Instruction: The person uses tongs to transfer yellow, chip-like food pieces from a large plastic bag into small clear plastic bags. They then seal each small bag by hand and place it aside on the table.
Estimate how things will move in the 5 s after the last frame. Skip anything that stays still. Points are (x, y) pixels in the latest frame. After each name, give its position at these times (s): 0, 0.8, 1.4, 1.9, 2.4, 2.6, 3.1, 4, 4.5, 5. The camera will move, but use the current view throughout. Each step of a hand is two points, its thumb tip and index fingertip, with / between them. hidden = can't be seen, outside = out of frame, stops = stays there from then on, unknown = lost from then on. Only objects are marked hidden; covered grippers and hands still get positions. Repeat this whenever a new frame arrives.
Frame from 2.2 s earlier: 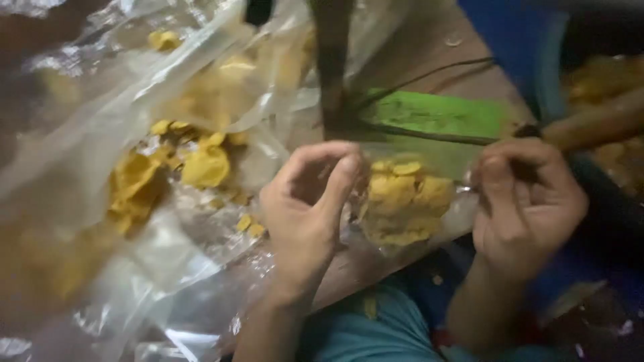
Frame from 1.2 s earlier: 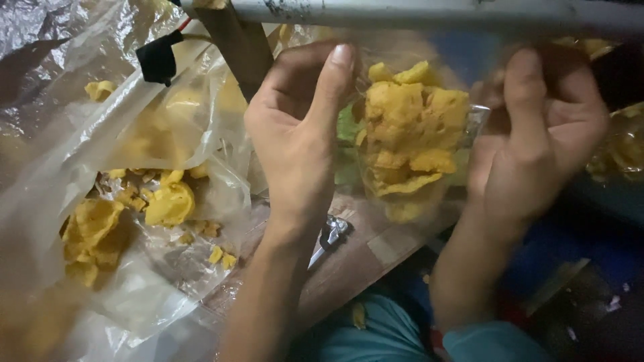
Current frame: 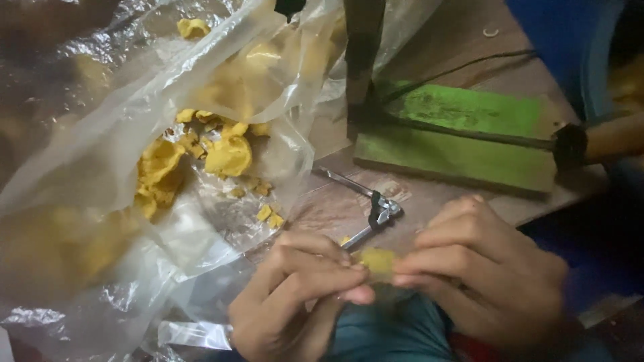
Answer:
small clear bag filled with yellow chips: (379, 277) (414, 316) outside hidden hidden hidden hidden hidden hidden hidden
small clear plastic bag: hidden hidden hidden hidden (250, 277) (250, 277) (245, 288) (296, 278) (301, 283) (312, 304)
left hand: (376, 282)/(362, 271) (387, 318)/(377, 324) (365, 323)/(381, 313) unknown
right hand: (391, 278)/(396, 265) (448, 331)/(426, 293) outside unknown

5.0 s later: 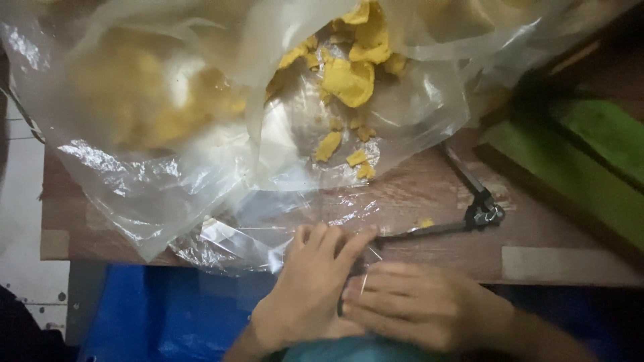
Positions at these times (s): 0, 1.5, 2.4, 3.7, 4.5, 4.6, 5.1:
metal tongs with black tips: (458, 206) (458, 206) (458, 206) (402, 113) (406, 117) (408, 120) (401, 112)
small clear plastic bag: (357, 277) (372, 286) (357, 285) (310, 229) stops
left hand: (374, 321)/(373, 233) (363, 309)/(383, 247) (375, 284)/(385, 262) (314, 228)/(282, 185) (318, 227)/(283, 178) stops
right hand: (376, 329)/(349, 314) (381, 315)/(348, 301) (422, 342)/(383, 323) (384, 157)/(410, 130) (396, 138)/(421, 116) (397, 138)/(420, 115) (391, 135)/(406, 96)

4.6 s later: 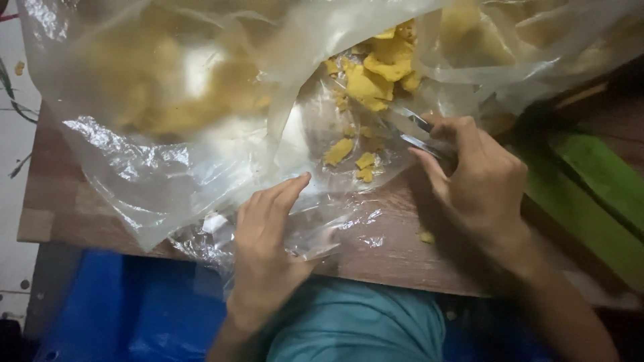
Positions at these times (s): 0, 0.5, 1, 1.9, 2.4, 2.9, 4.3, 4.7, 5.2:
metal tongs with black tips: (421, 136) (414, 127) (430, 129) (449, 216) (452, 223) (429, 241) (514, 176) (425, 92) (518, 180)
small clear plastic bag: (314, 231) (317, 230) (320, 231) (356, 220) (372, 225) (391, 236) (268, 224) (345, 244) (351, 247)
rounded yellow chip: (369, 87) (369, 87) (368, 102) (392, 203) (391, 218) hidden (269, 224) (342, 241) (345, 253)
broad yellow chip: (389, 60) (389, 60) (389, 60) (389, 60) (389, 60) (389, 60) (389, 60) (369, 80) (424, 112)
left hand: (334, 229)/(307, 177) (335, 230)/(311, 180) (343, 235)/(313, 182) (371, 219)/(352, 173) (368, 222)/(369, 182) (393, 224)/(406, 195) (287, 242)/(259, 175) (359, 273)/(350, 213) (367, 286)/(360, 212)
right hand: (412, 152)/(438, 132) (405, 148)/(425, 113) (429, 150)/(452, 129) (459, 241)/(478, 226) (466, 244)/(480, 224) (433, 259)/(449, 236) (519, 204)/(547, 156) (451, 106)/(437, 97) (528, 185)/(562, 163)

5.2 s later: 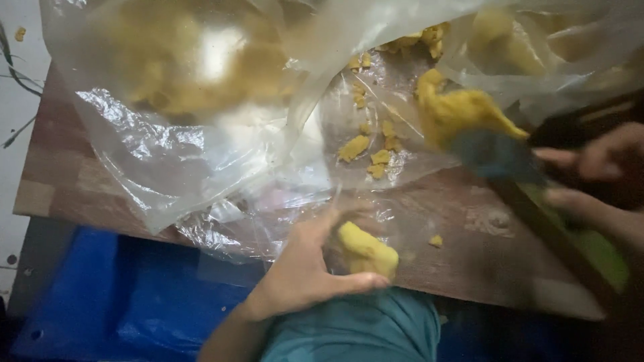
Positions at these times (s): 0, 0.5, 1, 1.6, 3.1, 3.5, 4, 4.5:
metal tongs with black tips: (538, 191) (536, 267) (554, 300) (535, 290) (469, 234) (525, 249) (442, 204) (464, 221)
small clear plastic bag: (367, 246) (376, 275) (383, 296) (384, 289) (355, 248) (348, 239) (380, 249) (384, 254)
rounded yellow chip: (366, 251) (372, 284) (365, 299) (363, 289) (346, 277) (343, 267) (359, 278) (360, 279)
broad yellow chip: (465, 116) (450, 248) (473, 290) (475, 273) (354, 237) (345, 228) (379, 241) (381, 249)
left hand: (382, 286)/(378, 212) (386, 324)/(401, 236) (376, 336)/(406, 265) (377, 325)/(399, 252) (361, 275)/(355, 218) (356, 262)/(344, 212) (381, 269)/(377, 217) (382, 273)/(380, 220)
right hand: (545, 197)/(581, 177) (556, 285)/(576, 255) (588, 316)/(601, 281) (577, 307)/(590, 282) (469, 266)/(469, 188) (512, 287)/(534, 198) (445, 234)/(429, 204) (446, 247)/(436, 223)

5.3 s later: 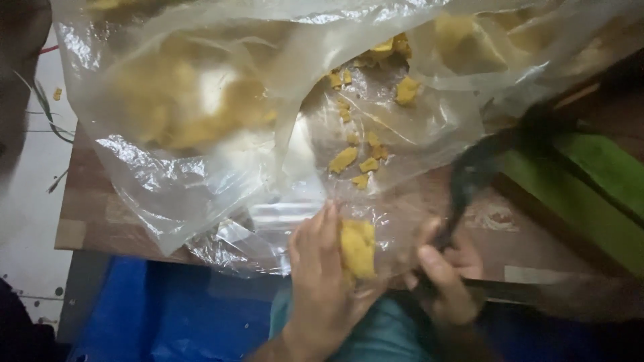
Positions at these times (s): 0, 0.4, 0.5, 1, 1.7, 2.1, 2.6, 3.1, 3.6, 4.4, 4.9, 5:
metal tongs with black tips: (455, 211) (537, 278) (566, 246) (377, 117) (469, 168) (502, 219) (491, 217) (478, 237) (509, 237) (485, 240) (452, 266) (465, 261)
small clear plastic bag: (372, 251) (384, 276) (347, 261) (308, 242) (315, 232) (340, 231) (336, 231) (361, 244) (362, 238) (357, 245) (349, 254) (350, 256)
broad yellow chip: (357, 248) (377, 271) (342, 260) (303, 238) (309, 229) (333, 230) (329, 230) (354, 245) (338, 244) hidden hidden hidden
squarish yellow chip: hidden hidden hidden hidden (410, 126) (437, 205) (429, 212) (415, 238) (379, 233) (357, 244) (346, 252) (345, 254)
left hand: (402, 276)/(329, 211) (382, 291)/(341, 227) (348, 279)/(314, 223) (301, 262)/(276, 208) (303, 265)/(284, 199) (317, 256)/(311, 198) (316, 248)/(305, 199) (335, 253)/(339, 209) (353, 251)/(324, 203) (372, 267)/(338, 212) (384, 270)/(346, 219) (371, 264)/(339, 223)
right hand: (423, 254)/(421, 238) (481, 325)/(478, 306) (511, 276)/(514, 272) (402, 118)/(411, 110) (488, 194)/(492, 183) (499, 243)/(494, 246) (487, 249)/(525, 259) (500, 259)/(532, 260) (543, 241)/(575, 259) (521, 228)/(543, 243) (506, 249)/(504, 248) (508, 252)/(519, 253)

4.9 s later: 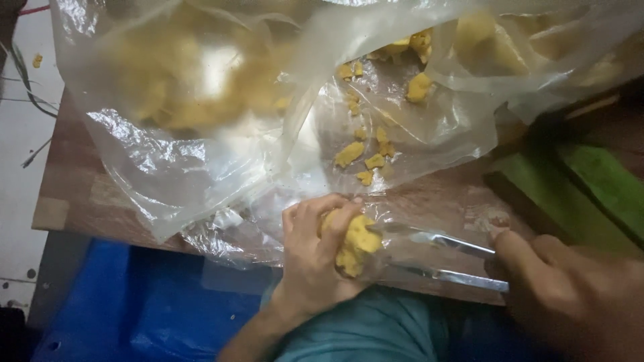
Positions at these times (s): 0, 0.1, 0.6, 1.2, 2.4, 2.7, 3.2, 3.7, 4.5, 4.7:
metal tongs with black tips: (458, 261) (469, 258) (423, 104) hidden (355, 96) (442, 97) (424, 101) (408, 156) (398, 88) (354, 92)
small clear plastic bag: (357, 244) (358, 246) (313, 231) (320, 229) (273, 230) (186, 231) (249, 221) (243, 238) (270, 226) (266, 225)
squarish yellow chip: (354, 241) (353, 244) (310, 229) (315, 227) (269, 228) (174, 225) (240, 212) (236, 236) (262, 221) (259, 220)
left hand: (391, 262)/(357, 208) (379, 255)/(350, 212) (340, 240)/(310, 196) (345, 241)/(314, 194) (303, 244)/(263, 203) (232, 234)/(177, 201) (280, 224)/(244, 190) (280, 247)/(251, 211) (310, 245)/(275, 200) (301, 250)/(252, 204)
right hand: (514, 247)/(512, 246) (513, 250)/(523, 252) (453, 120)/(468, 126) (409, 90)/(404, 102) (381, 98)/(386, 95) (463, 113)/(484, 118) (446, 118)/(470, 115) (450, 158)/(454, 157) (432, 96)/(444, 106) (399, 91)/(391, 107)

